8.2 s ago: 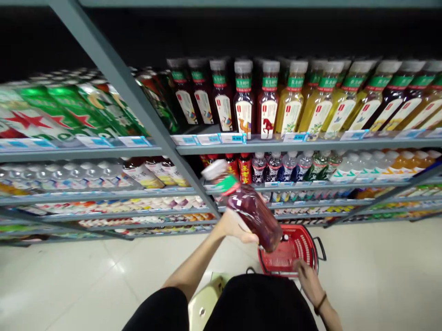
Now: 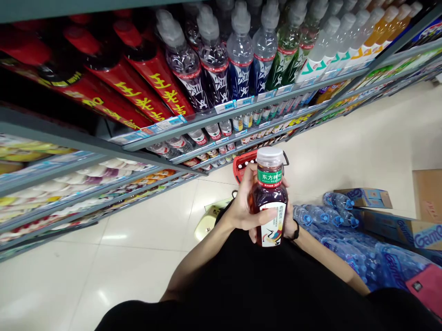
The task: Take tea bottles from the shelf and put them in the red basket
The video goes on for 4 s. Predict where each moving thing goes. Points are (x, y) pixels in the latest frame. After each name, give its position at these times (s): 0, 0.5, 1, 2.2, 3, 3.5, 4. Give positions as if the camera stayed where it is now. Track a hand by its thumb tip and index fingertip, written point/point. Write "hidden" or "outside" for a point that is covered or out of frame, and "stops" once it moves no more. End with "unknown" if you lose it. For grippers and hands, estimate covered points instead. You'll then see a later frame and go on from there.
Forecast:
dark tea bottle with white cap and green band: (270, 202) (264, 200) (255, 193) (244, 188) (265, 180) (249, 190) (260, 185)
left hand: (281, 223)/(270, 175) (253, 193)/(270, 172) (227, 160)/(269, 172) (217, 160)/(246, 170) (254, 178)/(252, 148) (236, 182)/(256, 162) (253, 170)/(253, 164)
right hand: (284, 194)/(252, 208) (276, 200)/(248, 194) (270, 204)/(253, 180) (241, 220)/(249, 189) (295, 183)/(259, 201) (252, 231)/(251, 201) (261, 208)/(265, 182)

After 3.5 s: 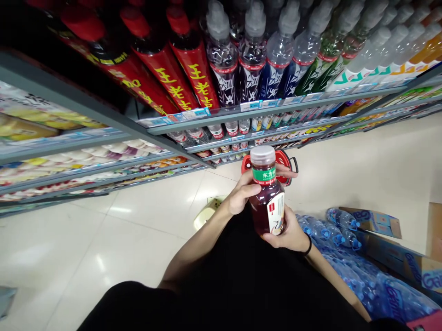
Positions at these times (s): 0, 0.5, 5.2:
dark tea bottle with white cap and green band: (267, 196) (276, 192) hidden
left hand: (260, 187)/(279, 170) (276, 178)/(274, 170) (261, 173)/(233, 141)
right hand: (262, 238)/(264, 206) (271, 215)/(279, 189) (282, 172)/(261, 175)

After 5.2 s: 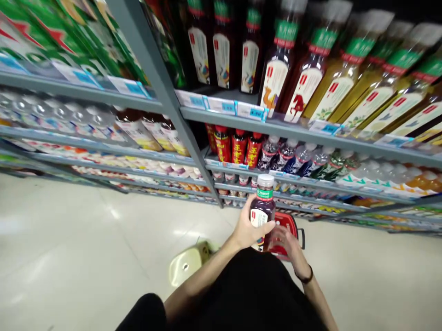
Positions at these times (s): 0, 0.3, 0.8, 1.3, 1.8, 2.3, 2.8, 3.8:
dark tea bottle with white cap and green band: (262, 214) (276, 224) (277, 227) (274, 225) (272, 223) (259, 228) (252, 228) (254, 227)
left hand: (273, 223)/(260, 196) (285, 243)/(274, 201) (283, 246)/(277, 207) (281, 245)/(275, 207) (285, 248)/(271, 209) (252, 229)/(267, 199) (232, 212)/(262, 197) (254, 211)/(252, 206)
right hand: (287, 231)/(271, 228) (278, 248)/(268, 234) (279, 260)/(272, 245) (275, 257)/(271, 244) (264, 258)/(273, 231) (272, 259)/(263, 234) (252, 261)/(268, 229) (266, 232)/(254, 235)

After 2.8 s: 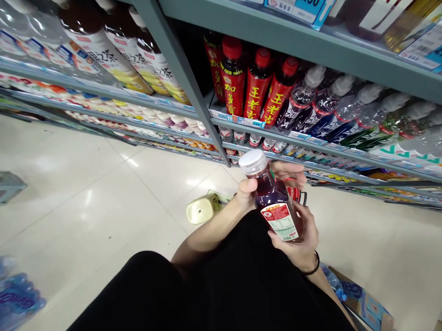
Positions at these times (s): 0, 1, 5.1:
left hand: (256, 186)/(292, 166) (276, 181)/(272, 174) (367, 201)/(346, 161)
right hand: (269, 231)/(292, 203) (283, 202)/(267, 202) unknown

